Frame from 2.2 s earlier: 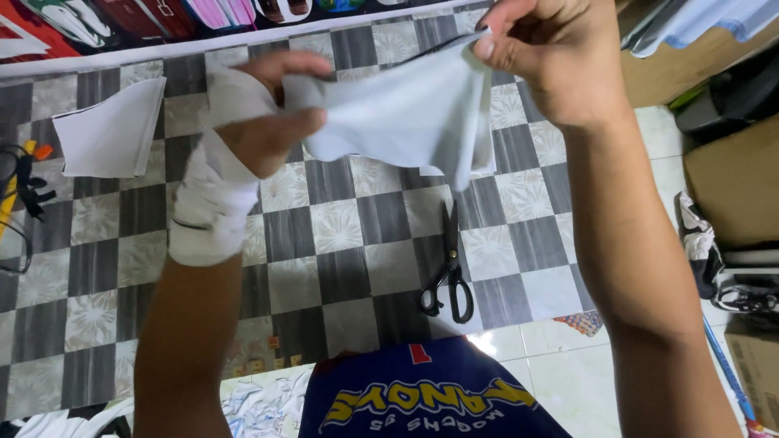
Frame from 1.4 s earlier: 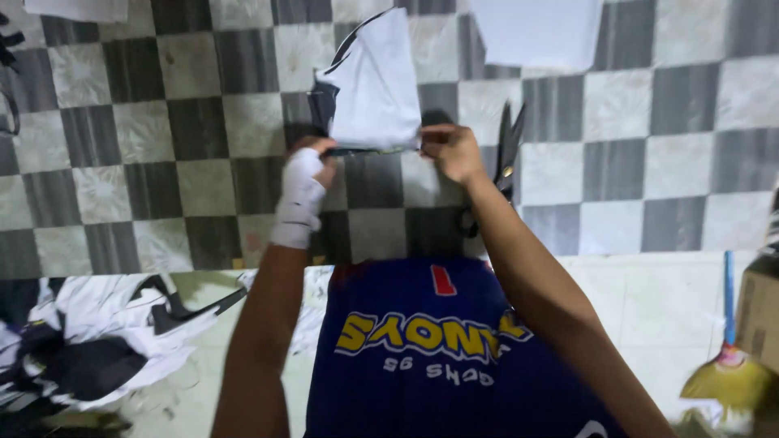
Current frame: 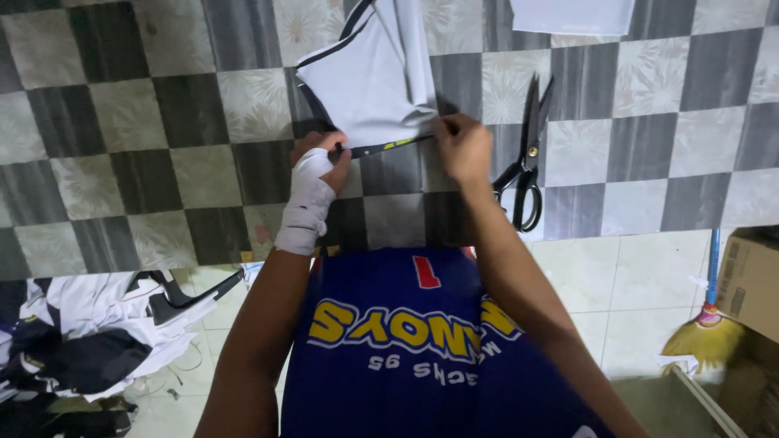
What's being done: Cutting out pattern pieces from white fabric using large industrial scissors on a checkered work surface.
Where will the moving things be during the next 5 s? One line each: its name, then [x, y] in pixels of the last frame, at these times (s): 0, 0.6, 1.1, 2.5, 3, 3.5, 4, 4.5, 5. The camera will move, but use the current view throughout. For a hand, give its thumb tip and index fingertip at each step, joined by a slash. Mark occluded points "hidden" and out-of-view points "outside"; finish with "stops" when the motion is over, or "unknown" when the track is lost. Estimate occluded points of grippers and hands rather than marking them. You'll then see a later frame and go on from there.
left hand: [349, 150]/[345, 139] [334, 126]/[337, 126] [340, 141]/[341, 136] [342, 136]/[340, 139] [338, 139]/[336, 138] [339, 137]/[331, 139] [341, 129]/[333, 131] [346, 137]/[337, 138] [346, 137]/[336, 142]

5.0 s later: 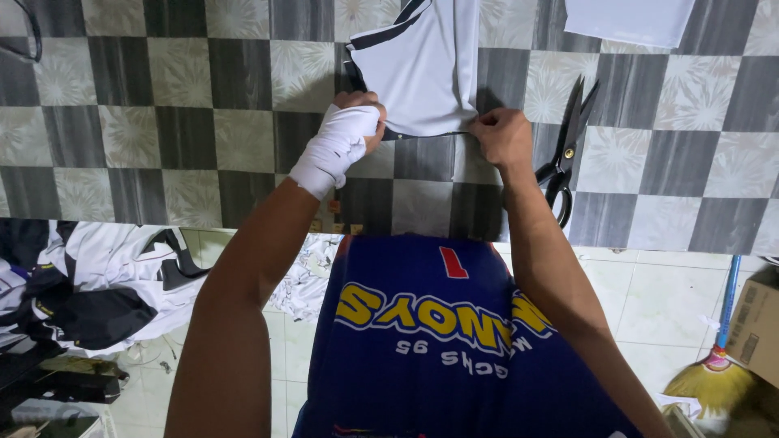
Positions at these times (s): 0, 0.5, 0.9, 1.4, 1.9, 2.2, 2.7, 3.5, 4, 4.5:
folded white sleeve piece with black edge: [419, 73] [414, 77] [415, 80] [411, 82] [413, 83] [412, 72] [413, 72] [411, 78] [423, 75] [370, 136]
left hand: [385, 125]/[374, 129] [381, 137]/[374, 136] [379, 138]/[375, 133] [347, 97]/[346, 94] [352, 84]/[348, 90] [345, 74]/[344, 81] [343, 71]/[344, 73] [391, 150]/[380, 134] [400, 146]/[404, 126] [308, 141]/[312, 122]
right hand: [474, 124]/[477, 123] [472, 123]/[478, 126] [471, 124]/[475, 126] [461, 129]/[471, 131] [449, 20]/[460, 17] outside outside [466, 122]/[476, 120] [475, 107]/[490, 89] [434, 96]/[437, 83]

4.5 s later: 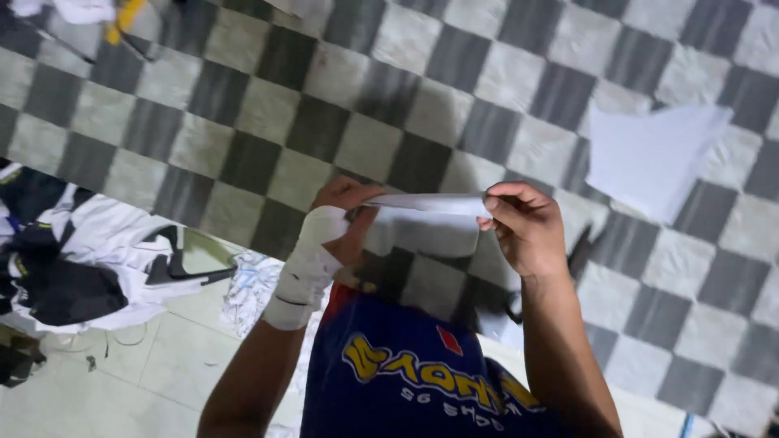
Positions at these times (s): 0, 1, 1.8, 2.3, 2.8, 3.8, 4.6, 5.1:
folded white sleeve piece with black edge: [426, 217] outside outside outside outside outside outside outside
left hand: [375, 205]/[384, 191] outside outside outside outside [260, 14]/outside outside outside
right hand: [486, 202]/[491, 193] [285, 9]/[295, 9] [309, 14]/[324, 21] [356, 45]/[360, 44] [339, 32]/[347, 34] outside outside outside

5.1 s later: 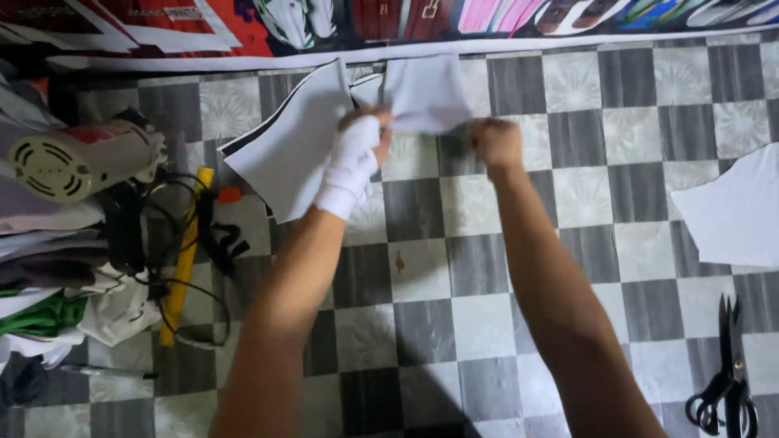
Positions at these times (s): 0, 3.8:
left hand: [392, 124]/[393, 120] outside
right hand: [472, 136]/[475, 139] outside

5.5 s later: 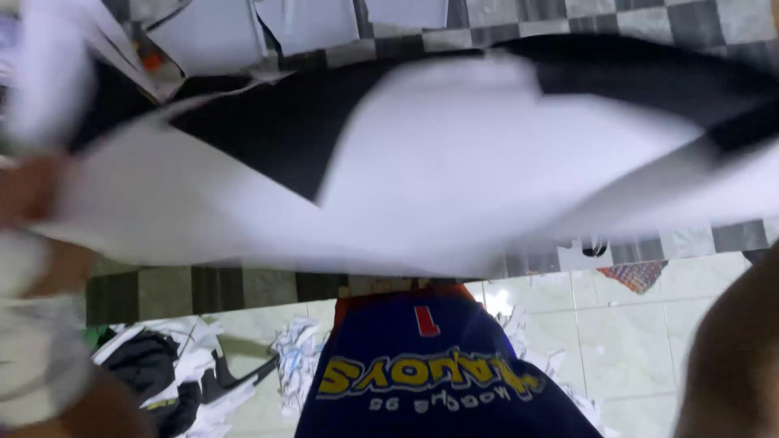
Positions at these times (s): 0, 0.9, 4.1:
large white fabric sheet with black printed panels: hidden [395, 152] [398, 133]

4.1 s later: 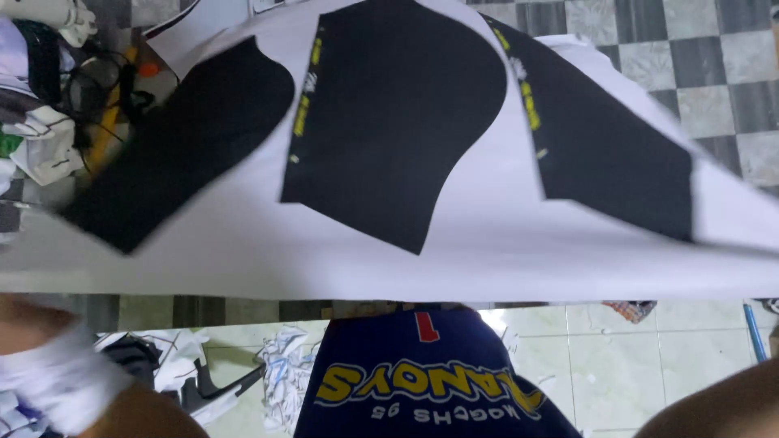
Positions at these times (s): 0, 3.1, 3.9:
large white fabric sheet with black printed panels: [383, 158] [407, 226] [420, 222]
left hand: [63, 212]/[53, 149] [144, 215]/[154, 207] [219, 246]/[191, 231]
right hand: outside/[778, 267] [606, 177]/[615, 165] [577, 209]/[582, 201]

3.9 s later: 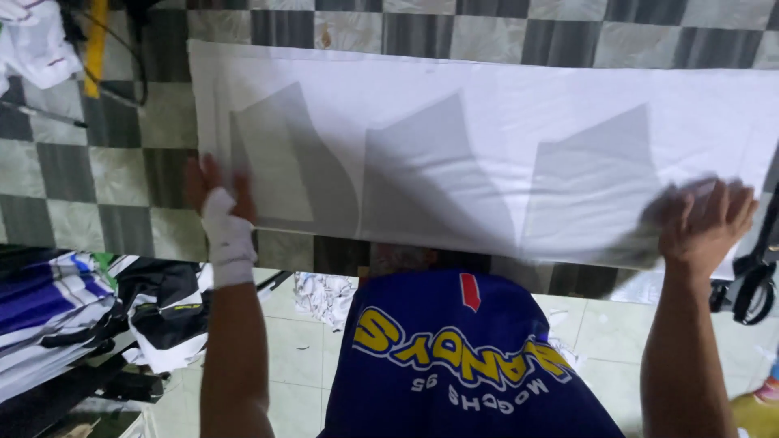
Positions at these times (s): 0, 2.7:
large white fabric sheet with black printed panels: [469, 158] [453, 164]
left hand: [237, 171]/[204, 152] [231, 83]/[209, 55]
right hand: [688, 194]/[702, 185] outside

